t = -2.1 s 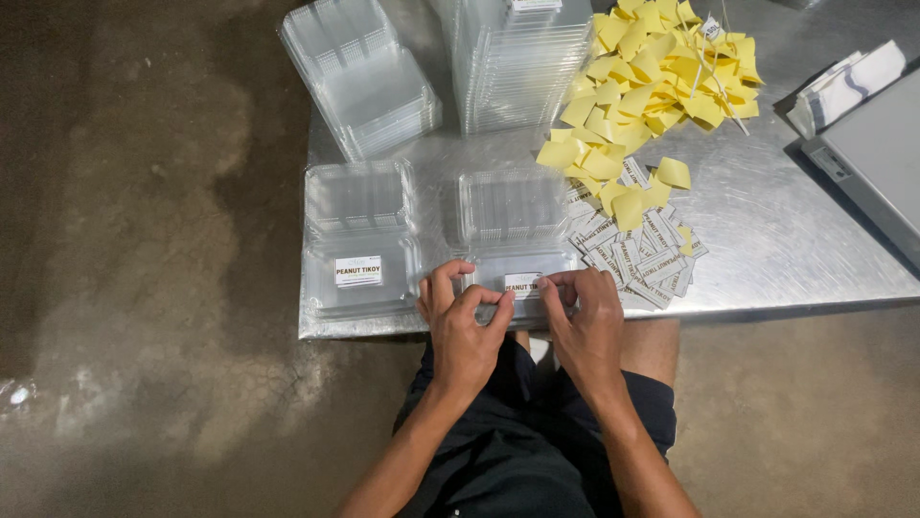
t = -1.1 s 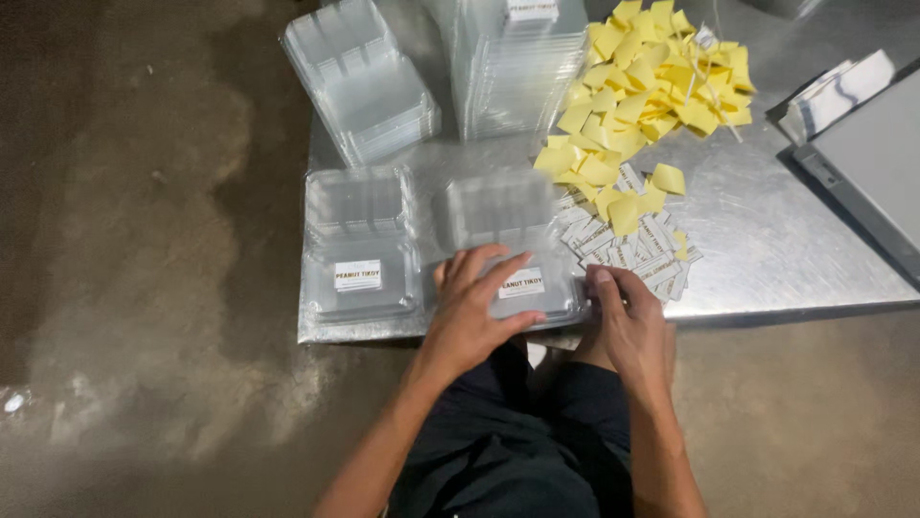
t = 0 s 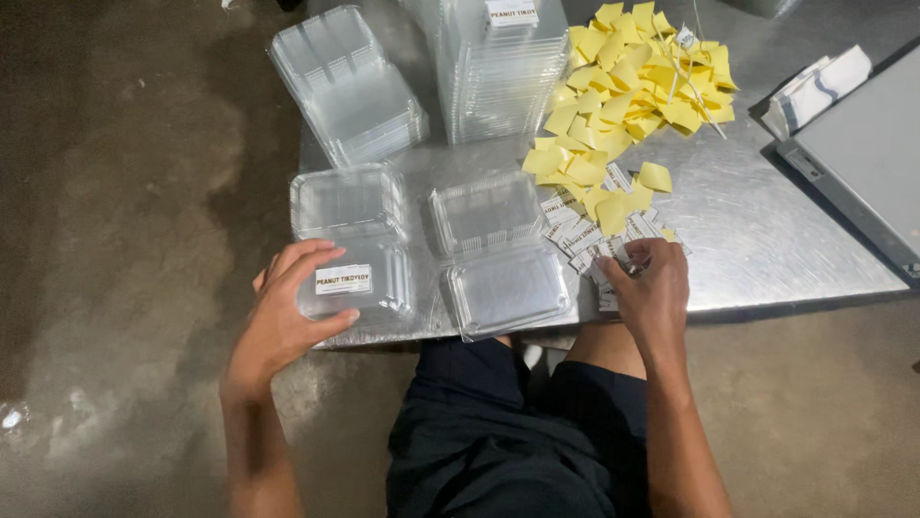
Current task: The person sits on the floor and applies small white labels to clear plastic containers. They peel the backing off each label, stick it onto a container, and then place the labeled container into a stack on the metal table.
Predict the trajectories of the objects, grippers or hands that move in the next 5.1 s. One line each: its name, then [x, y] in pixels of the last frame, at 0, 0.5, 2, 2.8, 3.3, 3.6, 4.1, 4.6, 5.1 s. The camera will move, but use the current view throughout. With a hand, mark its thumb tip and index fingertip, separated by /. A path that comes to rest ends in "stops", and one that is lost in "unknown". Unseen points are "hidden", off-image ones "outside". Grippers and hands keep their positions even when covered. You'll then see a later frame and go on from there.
white Peanut Tikoy label: [624, 263] [560, 278] [548, 310] [540, 309] [530, 298] [540, 286] [525, 299] [496, 290] [538, 285]
yellow label backing paper: hidden hidden hidden hidden hidden hidden [607, 222] [607, 193] hidden
left hand: [355, 319]/[343, 254] [548, 301]/[537, 262] [560, 334]/[562, 321] [555, 330]/[555, 318] [552, 324]/[548, 316] [552, 323]/[548, 312] [509, 302]/[512, 305] [508, 299]/[479, 275] [494, 310]/[473, 283]
right hand: [601, 260]/[632, 250] [561, 296]/[577, 266] [577, 326]/[599, 310] [576, 326]/[595, 307] [568, 319]/[589, 309] [570, 311]/[589, 302] [627, 244]/[631, 238] [528, 318]/[540, 290] [558, 288]/[555, 286]

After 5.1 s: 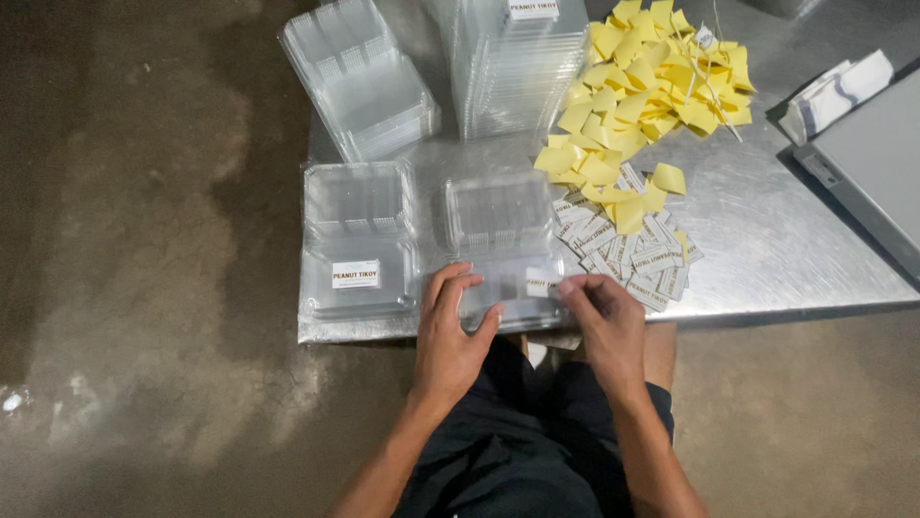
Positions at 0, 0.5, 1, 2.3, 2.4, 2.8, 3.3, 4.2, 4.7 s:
clear plastic clamshell container: [503, 250] [506, 253] [506, 253] [506, 253] [506, 253] [505, 254] [509, 234] stops
white Peanut Tikoy label: [545, 283] [517, 297] [513, 290] [510, 290] [509, 290] [510, 290] [497, 271] stops
left hand: [500, 308]/[479, 280] [501, 299]/[494, 299] [501, 294]/[488, 298] [497, 293]/[479, 289] [497, 293]/[481, 285] [490, 290]/[488, 277] [527, 318]/[519, 254] [525, 329]/[521, 264] [533, 334]/[523, 267]
right hand: [565, 286]/[562, 284] [541, 292]/[545, 292] [528, 283]/[542, 281] [527, 285]/[541, 279] [528, 281]/[557, 273] [572, 277]/[584, 276] [593, 304]/[584, 261] [591, 315]/[591, 273] [594, 320]/[596, 274]

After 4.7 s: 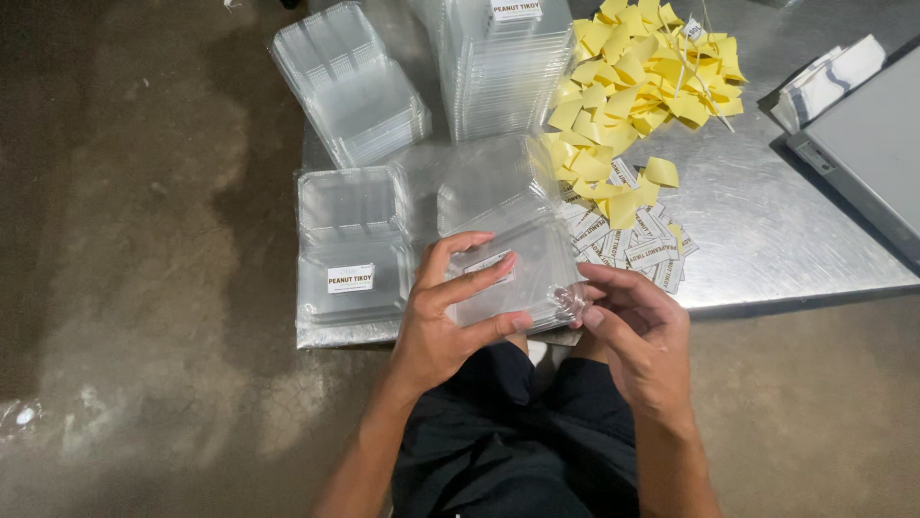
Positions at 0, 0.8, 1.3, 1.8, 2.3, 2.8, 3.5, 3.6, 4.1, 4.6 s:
clear plastic clamshell container: [503, 230] [507, 231] [504, 229] [497, 234] [491, 225] [364, 234] [349, 232] [351, 231] [365, 237] [369, 237]
clear plastic clamshell container: hidden hidden hidden hidden [512, 235] [510, 238] [490, 244] stops
white Peanut Tikoy label: [487, 269] [490, 272] [487, 274] [482, 279] [475, 274] [347, 258] [365, 265] [367, 266] [373, 268] [380, 270]
left hand: [525, 330]/[514, 264] [529, 335]/[513, 268] [530, 339]/[514, 267] [529, 344]/[513, 277] [548, 377]/[528, 270] [364, 276]/[384, 207] [412, 319]/[407, 239] [413, 320]/[410, 240] [489, 322]/[486, 273] [509, 325]/[500, 282]
right hand: [587, 314]/[588, 269] [591, 317]/[594, 273] [594, 321]/[592, 276] [582, 324]/[596, 287] [578, 320]/[594, 300] [601, 316]/[612, 302] [615, 315]/[617, 283] [615, 330]/[614, 296] [619, 317]/[623, 302] [623, 313]/[626, 299]

